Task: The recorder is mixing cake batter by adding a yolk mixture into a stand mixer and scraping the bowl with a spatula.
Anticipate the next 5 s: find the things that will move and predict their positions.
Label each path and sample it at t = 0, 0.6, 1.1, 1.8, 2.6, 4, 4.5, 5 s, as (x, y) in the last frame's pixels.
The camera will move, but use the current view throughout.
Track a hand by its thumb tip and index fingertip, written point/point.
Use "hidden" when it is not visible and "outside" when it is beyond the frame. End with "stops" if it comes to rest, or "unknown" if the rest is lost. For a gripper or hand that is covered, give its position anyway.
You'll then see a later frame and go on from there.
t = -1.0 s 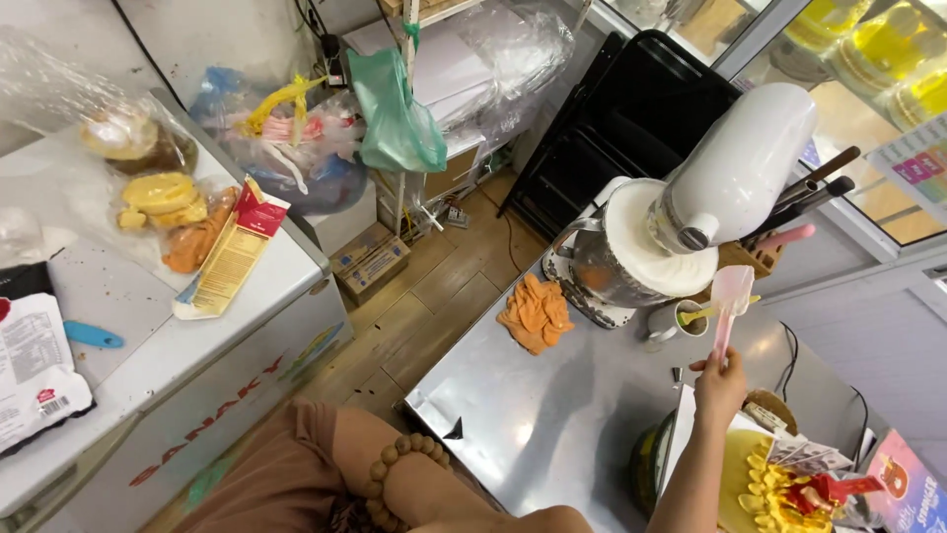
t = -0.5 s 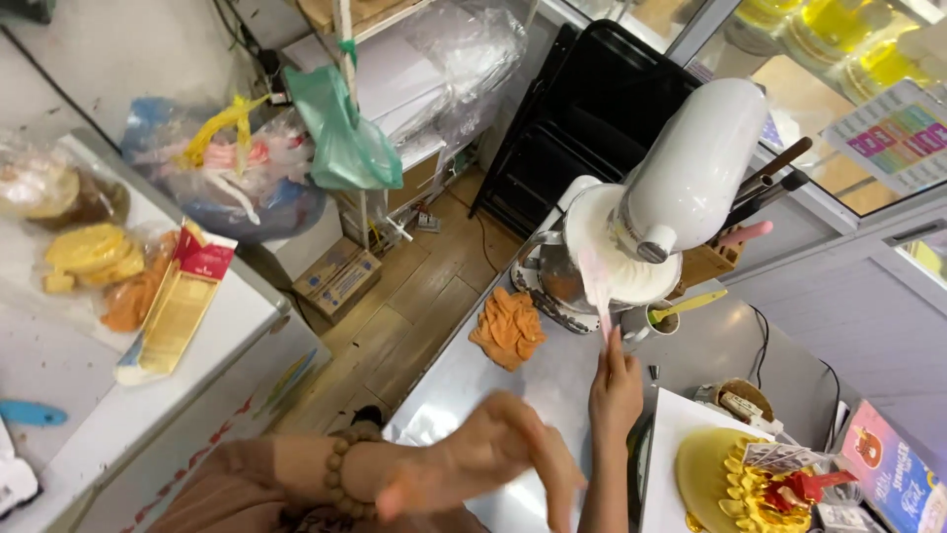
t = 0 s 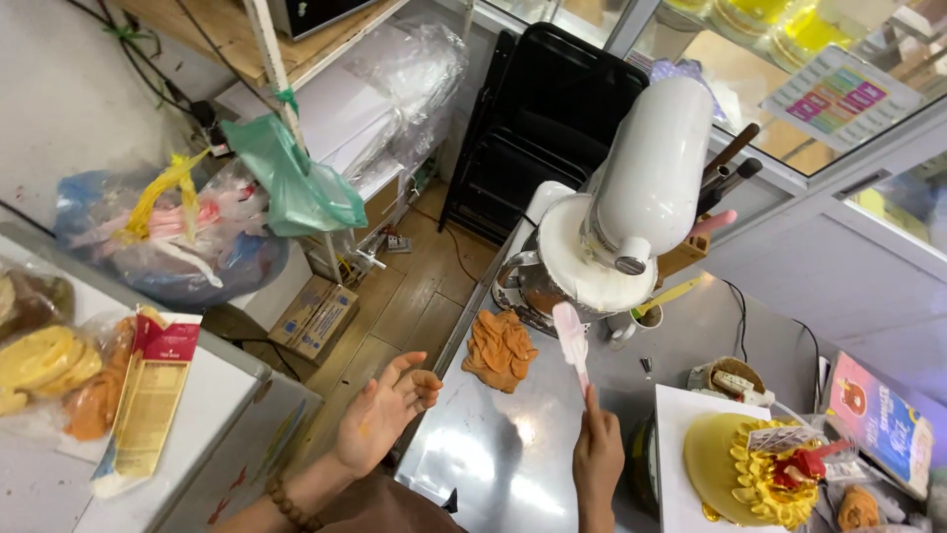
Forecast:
pink silicone spatula: (574, 346) (575, 277) (542, 324) (563, 309) (576, 295) (572, 300) (553, 314) (585, 299)
right hand: (589, 414)/(595, 384) (589, 315)/(586, 322) (553, 364)/(560, 366) (589, 341)/(594, 363) (598, 329)/(599, 354) (601, 333)/(604, 359) (585, 344)/(591, 363) (605, 338)/(595, 349)

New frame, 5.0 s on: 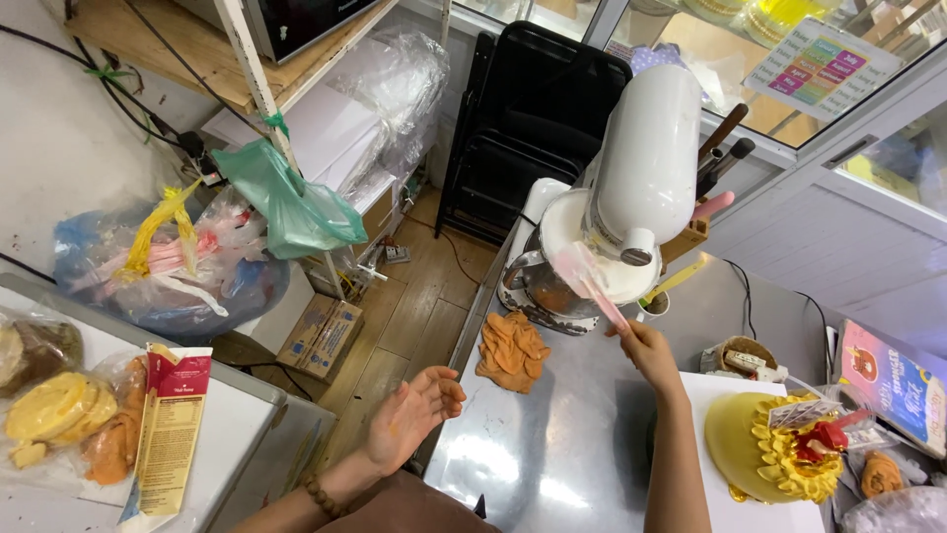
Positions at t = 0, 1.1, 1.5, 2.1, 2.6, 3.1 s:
pink silicone spatula: (595, 289) (664, 329) (694, 272) (635, 292) (583, 269) (625, 330)
right hand: (619, 325)/(610, 337) (701, 371)/(697, 361) (729, 310)/(728, 296) (668, 306)/(664, 306) (607, 290)/(601, 315) (655, 366)/(660, 403)

